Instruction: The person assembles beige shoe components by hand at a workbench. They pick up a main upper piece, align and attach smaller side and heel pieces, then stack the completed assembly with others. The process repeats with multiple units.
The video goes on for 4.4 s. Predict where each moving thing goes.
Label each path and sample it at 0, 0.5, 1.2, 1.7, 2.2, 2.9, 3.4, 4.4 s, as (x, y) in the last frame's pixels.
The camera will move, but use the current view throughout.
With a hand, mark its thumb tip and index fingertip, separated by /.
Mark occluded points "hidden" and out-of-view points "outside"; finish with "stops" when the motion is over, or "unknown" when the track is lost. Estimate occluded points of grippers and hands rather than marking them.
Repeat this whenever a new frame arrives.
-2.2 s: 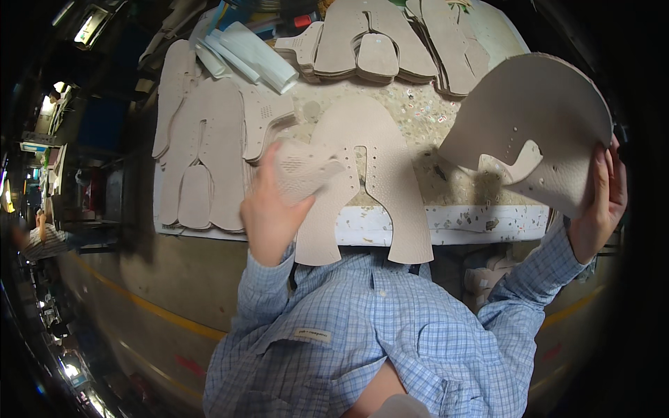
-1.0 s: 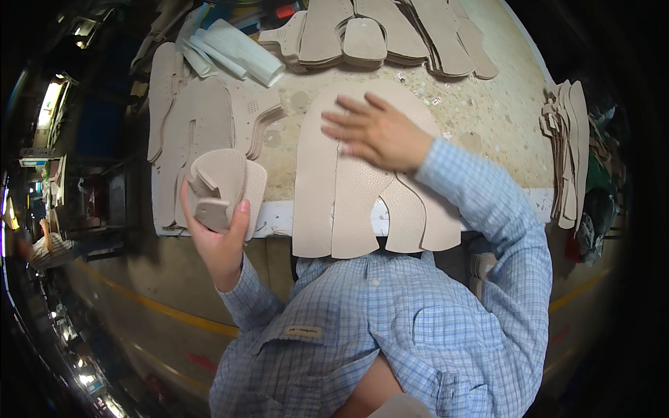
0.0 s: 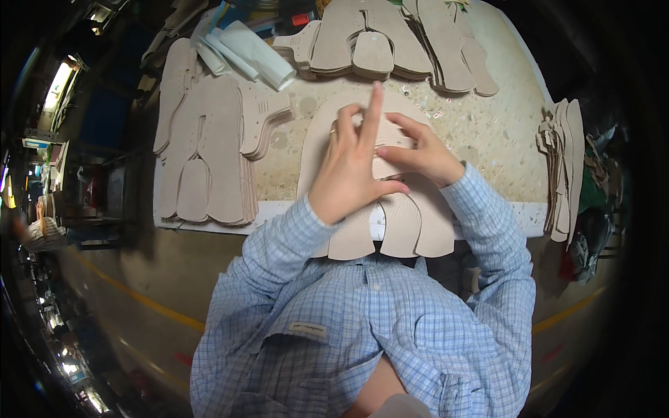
beige U-shaped leather shoe upper: (317, 146) (339, 128) (338, 130) (338, 134) (341, 132) (340, 137) (351, 139) (338, 134)
beige U-shaped leather shoe upper: (402, 193) (402, 193) (402, 193) (402, 193) (402, 193) (402, 193) (402, 193) (395, 139)
bunch of small perforated beige side pieces: (389, 144) (502, 151) stops
left hand: (403, 184)/(374, 89) (332, 115)/(319, 100) (343, 116)/(343, 109) (339, 110)/(341, 106) (330, 111)/(342, 114) (331, 113)/(344, 112) (349, 118)/(358, 120) (330, 117)/(330, 108)
right hand: (384, 152)/(379, 119) (519, 125)/(522, 110) (346, 84)/(369, 96) (343, 88)/(368, 99) (344, 87)/(365, 98) (342, 89)/(362, 96) (349, 88)/(359, 96) (395, 108)/(396, 95)

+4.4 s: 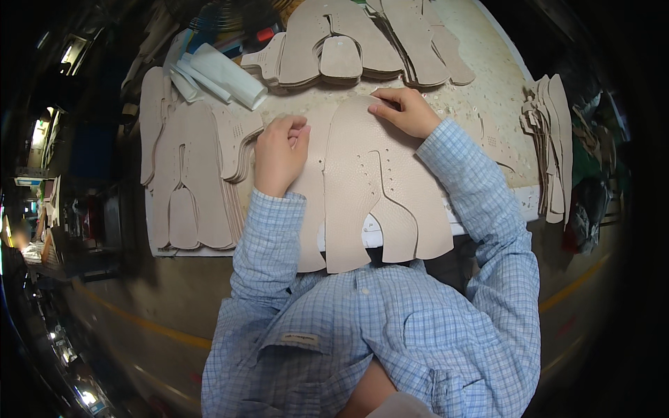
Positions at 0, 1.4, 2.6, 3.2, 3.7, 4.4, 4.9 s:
beige U-shaped leather shoe upper: (316, 146) (310, 247) stops
beige U-shaped leather shoe upper: (374, 143) (377, 155) (362, 158) (350, 154) (346, 150) (357, 159) (341, 166)
left hand: (306, 130)/(304, 120) (324, 107)/(356, 123) (307, 101)/(333, 110) (301, 102)/(333, 113) (313, 102)/(341, 113) (329, 101)/(339, 119) (307, 89)/(311, 111)
right hand: (370, 111)/(370, 97) (391, 100)/(364, 126) (381, 115)/(358, 140) (389, 117)/(364, 149) (350, 152)/(365, 95) (359, 120)/(353, 110) (323, 134)/(341, 134)

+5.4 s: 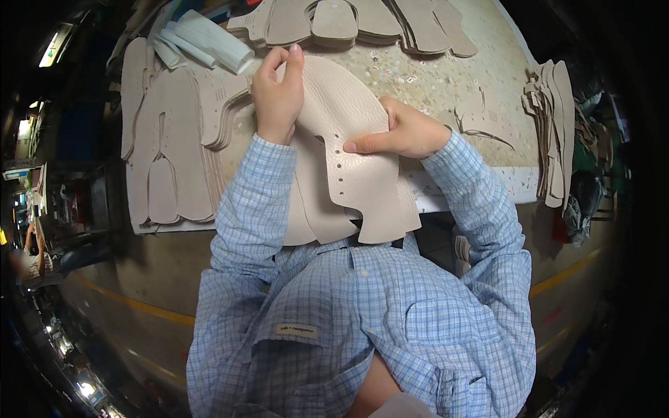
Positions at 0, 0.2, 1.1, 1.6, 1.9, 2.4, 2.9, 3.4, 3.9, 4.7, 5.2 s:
beige U-shaped leather shoe upper: (298, 219) (298, 219) (298, 219) (298, 219) (298, 219) (298, 219) (298, 219) (298, 219) (320, 105) (360, 148) (349, 129)
beige U-shaped leather shoe upper: (337, 120) (338, 122) (351, 111) (360, 116) (372, 124) (380, 123) (382, 109) (378, 102) (384, 102) (426, 174) (426, 174)
left hand: (295, 48)/(296, 70) (290, 46)/(292, 69) (343, 52)/(338, 58) (350, 77)/(356, 73) (369, 102)/(369, 103) (364, 176)/(361, 170) (356, 223)/(363, 221) (332, 274)/(337, 269) (308, 84)/(287, 67) (253, 46)/(280, 63) (305, 60)/(332, 76)
right hand: (346, 149)/(351, 135) (359, 176)/(368, 175) (453, 244)/(437, 243) (348, 57)/(344, 68) (359, 49)/(365, 58) (368, 40)/(377, 51) (379, 35)/(389, 53) (363, 45)/(376, 53) (398, 78)/(401, 63) (395, 47)/(383, 51) (367, 63)/(345, 74)

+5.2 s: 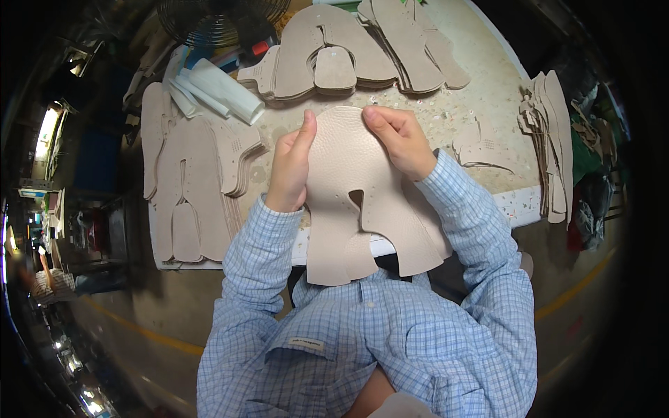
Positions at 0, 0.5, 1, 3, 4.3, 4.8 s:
beige U-shaped leather shoe upper: (353, 176) (354, 191) (358, 188) (356, 181) (352, 173) (339, 171)
left hand: (309, 115)/(335, 126) (300, 126)/(335, 139) (298, 124)/(332, 145) (307, 133)/(338, 135) (337, 112)/(333, 121) (307, 93)/(305, 104)
right hand: (364, 114)/(347, 124) (371, 118)/(357, 149) (372, 113)/(358, 146) (358, 120)/(368, 143) (336, 136)/(348, 123) (335, 170)/(350, 165)

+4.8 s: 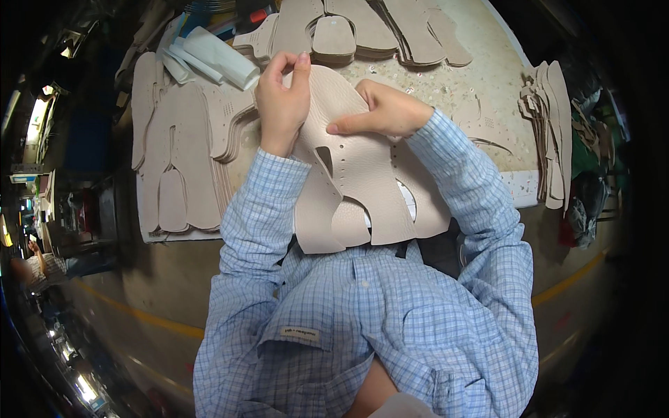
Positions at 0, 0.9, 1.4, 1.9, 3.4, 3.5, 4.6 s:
beige U-shaped leather shoe upper: (334, 138) (345, 136) (349, 132) (370, 126) (395, 124) (394, 124) (400, 121)
left hand: (304, 57)/(302, 68) (301, 53)/(298, 62) (302, 49)/(302, 60) (354, 66)/(356, 77) (363, 231)/(369, 227) (360, 238)/(367, 234) (362, 186)/(348, 146)
right hand: (331, 132)/(347, 130) (400, 253)/(425, 248) (432, 280)/(436, 285) (473, 196)/(454, 199) (390, 53)/(396, 67) (389, 54)/(396, 69) (394, 58)/(385, 58)

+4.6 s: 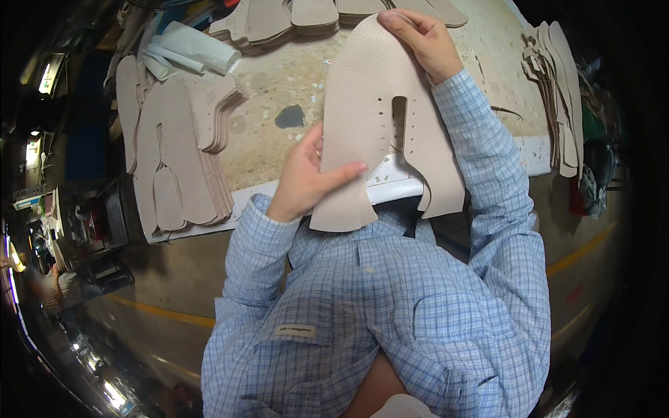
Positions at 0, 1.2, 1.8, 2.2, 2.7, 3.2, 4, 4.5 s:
beige U-shaped leather shoe upper: (395, 87) (396, 109) (396, 108) (394, 111) (374, 94) (375, 101) (380, 87) (378, 81)
left hand: (360, 161)/(342, 119) (359, 81)/(363, 68) (357, 96)/(358, 87) (358, 97)/(357, 85) (323, 70)/(343, 66) (333, 77)/(356, 73) (325, 68)/(340, 56) (325, 73)/(332, 59)
right hand: (381, 21)/(372, 22) (371, 32)/(368, 44) (365, 38)/(372, 59) (357, 44)/(368, 63) (361, 27)/(364, 37) (354, 40)/(366, 52) (381, 29)/(386, 45) (373, 19)/(384, 31)

